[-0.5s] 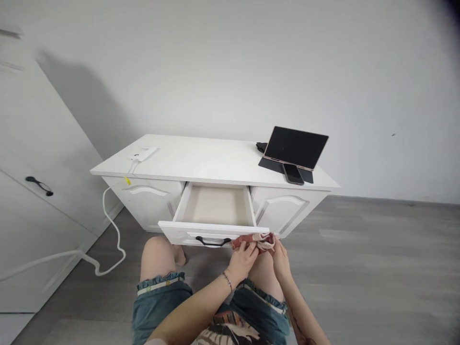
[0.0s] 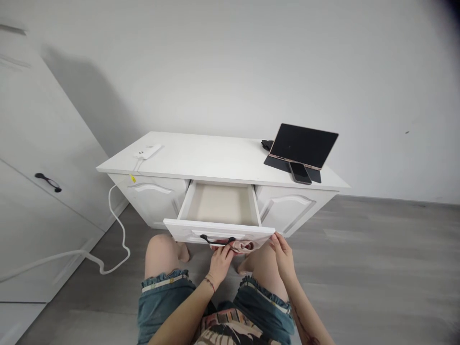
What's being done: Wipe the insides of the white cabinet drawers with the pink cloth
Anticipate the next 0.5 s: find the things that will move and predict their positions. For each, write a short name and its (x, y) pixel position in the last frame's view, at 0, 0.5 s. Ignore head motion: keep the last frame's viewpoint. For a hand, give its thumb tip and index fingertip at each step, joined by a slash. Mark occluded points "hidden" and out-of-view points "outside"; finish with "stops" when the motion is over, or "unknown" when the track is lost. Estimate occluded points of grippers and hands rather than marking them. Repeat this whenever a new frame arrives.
pink patterned cloth: (234, 245) (186, 240)
left hand: (229, 254)/(233, 251) (187, 245)/(181, 237)

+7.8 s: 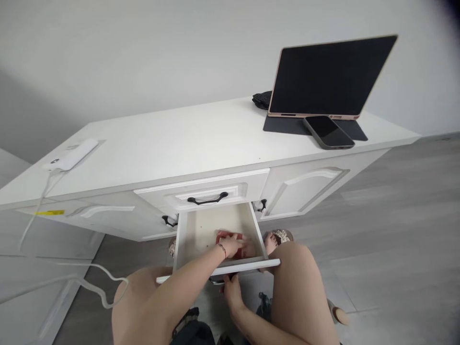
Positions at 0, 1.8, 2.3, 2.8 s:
pink patterned cloth: (236, 244) hidden (173, 258) (158, 330)
right hand: (223, 272)/(227, 273) (226, 272)/(224, 271) (245, 285)/(240, 280) (268, 254)/(265, 251)

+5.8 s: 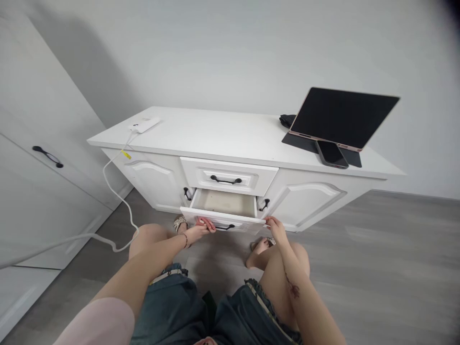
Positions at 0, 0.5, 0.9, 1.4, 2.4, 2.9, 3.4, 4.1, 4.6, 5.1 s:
pink patterned cloth: hidden (185, 212) (207, 224) (235, 232) (191, 222) (198, 221) (210, 226) (194, 245) (177, 262) (178, 249)
white drawer with black handle: (224, 211) (223, 212) (224, 211) (223, 210) (224, 201) stops

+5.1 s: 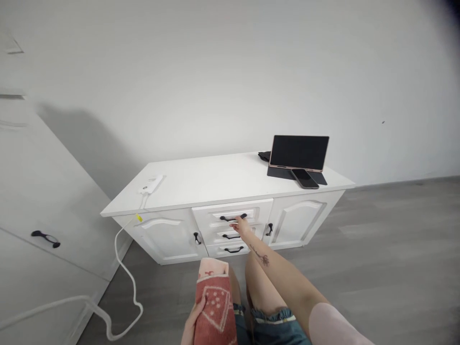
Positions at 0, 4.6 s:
pink patterned cloth: (214, 303) (250, 215)
left hand: (205, 300)/(206, 291) (259, 223)/(261, 217)

